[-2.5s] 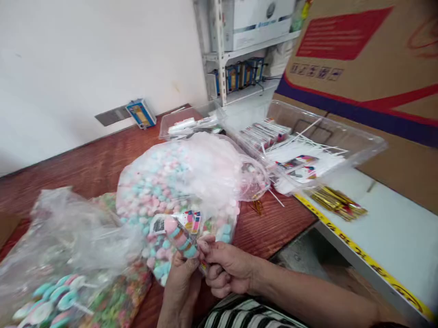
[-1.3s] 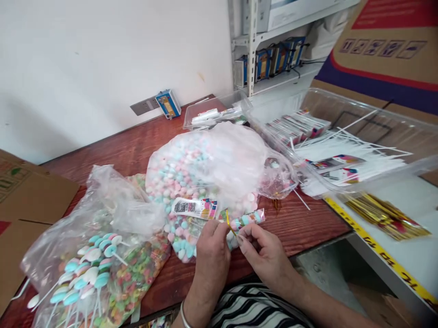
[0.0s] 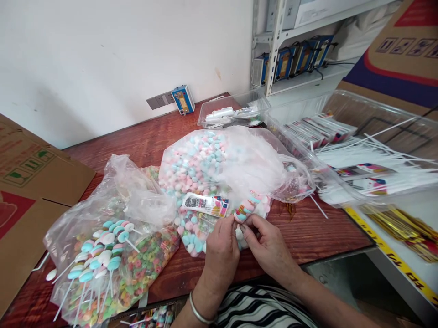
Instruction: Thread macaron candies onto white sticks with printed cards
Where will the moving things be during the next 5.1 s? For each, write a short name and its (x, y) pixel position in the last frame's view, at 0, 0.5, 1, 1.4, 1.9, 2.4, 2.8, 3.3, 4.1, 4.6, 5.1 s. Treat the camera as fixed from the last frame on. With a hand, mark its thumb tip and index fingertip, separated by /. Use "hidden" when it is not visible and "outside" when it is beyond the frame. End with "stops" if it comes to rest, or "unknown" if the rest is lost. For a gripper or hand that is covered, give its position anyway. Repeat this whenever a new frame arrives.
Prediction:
wrapped macaron candy skewer: (246, 208) (238, 205) (218, 269) (204, 240) (178, 265) hidden hidden hidden hidden hidden hidden
gold twist tie: (237, 223) (232, 220) (228, 237) (209, 256) (185, 289) hidden hidden hidden hidden hidden hidden
clear printed candy wrapper: hidden hidden hidden hidden hidden (207, 204) (205, 207) (207, 211) (213, 210) (211, 217) (206, 221)
left hand: (234, 226)/(240, 219) (232, 223)/(236, 218) (229, 234)/(229, 239) (184, 255)/(225, 247) (172, 268)/(198, 235) unknown
right hand: (244, 226)/(244, 234) (237, 223)/(235, 225) (230, 236)/(235, 245) (217, 250)/(217, 260) (186, 280)/(195, 291) (215, 202)/(213, 194) (213, 198)/(207, 198) (221, 208)/(222, 205) (226, 209)/(230, 214) (226, 209)/(236, 221) (232, 213)/(226, 212)

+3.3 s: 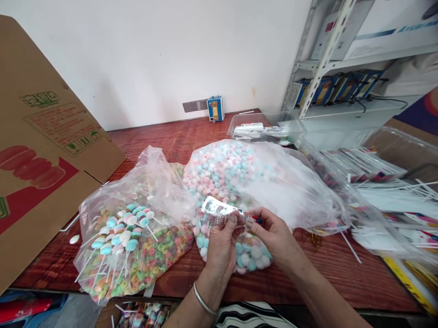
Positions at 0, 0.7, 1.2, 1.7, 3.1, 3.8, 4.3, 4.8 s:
clear printed candy wrapper: (230, 219) (236, 219) (233, 226) (225, 228) (221, 228) (105, 327) (104, 309) (103, 295)
left hand: (234, 214)/(234, 212) (225, 213)/(228, 215) (229, 217)/(231, 217) (224, 214)/(221, 220) (224, 219)/(225, 223) (90, 323)/(109, 321) (95, 305)/(117, 306) (111, 275)/(126, 279)
right hand: (247, 219)/(246, 217) (251, 221)/(253, 227) (251, 222)/(258, 237) (261, 227)/(253, 225) (246, 251)/(237, 239) (162, 220)/(158, 226) (162, 225)/(162, 231) (158, 215)/(159, 222)

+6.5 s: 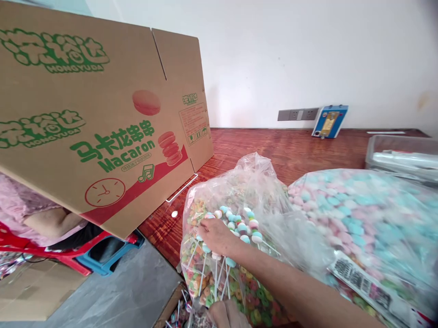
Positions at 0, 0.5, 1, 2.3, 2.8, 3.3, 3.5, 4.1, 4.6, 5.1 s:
clear printed candy wrapper: (203, 319) outside outside outside outside outside outside outside outside outside
macaron candy skewer: hidden (232, 211) outside hidden hidden outside outside outside outside outside
right hand: (201, 227)/(201, 236) (244, 225)/(240, 216) unknown

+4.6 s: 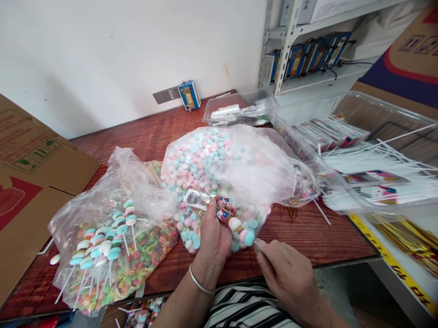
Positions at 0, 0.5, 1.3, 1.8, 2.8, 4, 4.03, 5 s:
clear printed candy wrapper: (211, 207) (218, 205) (216, 202) (227, 204) (226, 209) (227, 200) (227, 200) (224, 210)
macaron candy skewer: (233, 223) (234, 221) (234, 217) (237, 216) (232, 217) (231, 205) (230, 205) (226, 211)
left hand: (215, 198)/(219, 197) (225, 197)/(226, 194) (216, 191)/(219, 196) (227, 198)/(236, 204) (217, 189)/(222, 188) (234, 199)/(235, 197) (233, 199)/(234, 197) (214, 192)/(221, 192)
right hand: (261, 252)/(253, 246) (258, 238)/(258, 253) (256, 234)/(253, 250) (257, 238)/(251, 241) (255, 240)/(251, 250) (252, 230)/(252, 245) stops

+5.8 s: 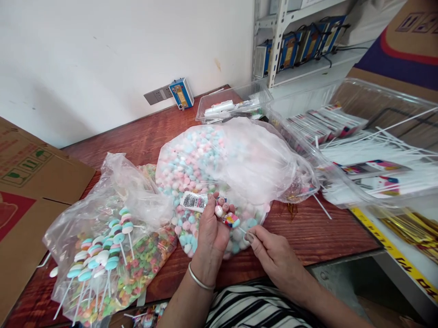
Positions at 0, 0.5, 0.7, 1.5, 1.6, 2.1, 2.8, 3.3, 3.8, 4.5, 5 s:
clear printed candy wrapper: (222, 213) (224, 204) (223, 206) (221, 203) (217, 200) (228, 188) (227, 193) (218, 194) (223, 195) (225, 200) (207, 193)
macaron candy skewer: (222, 213) (225, 205) (225, 208) (222, 205) (220, 203) (229, 191) (228, 194) (219, 195) (224, 195) (225, 200) (207, 193)
left hand: (212, 193)/(217, 193) (235, 205)/(225, 193) (228, 202)/(224, 195) (235, 202)/(235, 195) (233, 203)/(233, 193) (239, 209)/(244, 208) (236, 216)/(242, 204) (235, 211)/(237, 207) (236, 213)/(242, 207) (236, 216)/(240, 210) (224, 210)/(225, 213)
right hand: (250, 236)/(249, 249) (253, 228)/(256, 244) (252, 231)/(254, 245) (247, 227)/(244, 233) (248, 228)/(244, 238) (253, 226)/(247, 231) (252, 222)/(245, 225) (240, 222)/(235, 220) (240, 216)/(241, 225) (237, 218)/(237, 228) (287, 224)/(283, 226)

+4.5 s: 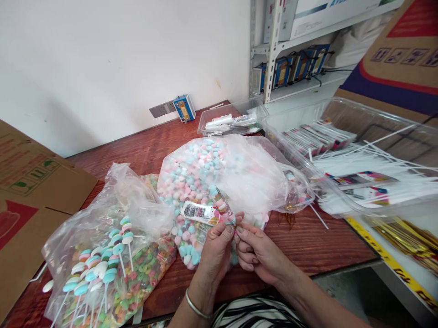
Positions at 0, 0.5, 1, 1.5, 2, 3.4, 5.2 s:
clear printed candy wrapper: (224, 210) (207, 202) (217, 209) (218, 205) (223, 206) (249, 209) (205, 236)
macaron candy skewer: (224, 210) (207, 202) (217, 209) (218, 205) (223, 206) (249, 209) (205, 236)
gold twist tie: hidden hidden hidden hidden (298, 223) (241, 227) (212, 246)
left hand: (234, 225)/(238, 219) (222, 219)/(223, 222) (224, 227)/(225, 226) (225, 223)/(228, 225) (227, 225)/(229, 226) (240, 225)/(239, 226) (170, 283)/(211, 241)
right hand: (235, 227)/(235, 237) (284, 233)/(280, 236) (301, 220)/(299, 226) (305, 224)/(304, 229) (303, 224)/(303, 227) (248, 230)/(246, 234) (212, 255)/(214, 252)

